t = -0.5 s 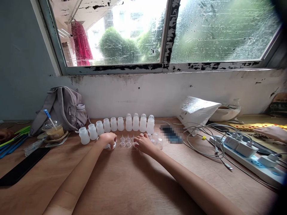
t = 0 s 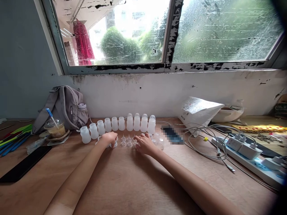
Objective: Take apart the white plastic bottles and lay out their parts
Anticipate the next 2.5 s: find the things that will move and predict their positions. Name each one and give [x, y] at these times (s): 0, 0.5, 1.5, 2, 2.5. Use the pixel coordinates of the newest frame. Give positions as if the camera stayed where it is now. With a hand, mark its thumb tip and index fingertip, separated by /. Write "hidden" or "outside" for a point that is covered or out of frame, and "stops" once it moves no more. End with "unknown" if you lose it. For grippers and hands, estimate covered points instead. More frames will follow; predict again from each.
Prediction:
white plastic bottle with clear cap: [130, 122] [130, 122] [130, 123] [130, 143] [132, 160]
left hand: [113, 149]/[116, 141] [113, 148]/[115, 141] [133, 122]/[131, 115] [131, 147]/[134, 134] [132, 166]/[135, 152]
right hand: [136, 144]/[135, 140] [136, 143]/[135, 140] [141, 133]/[140, 130] [131, 143]/[132, 140] [136, 162]/[133, 156]

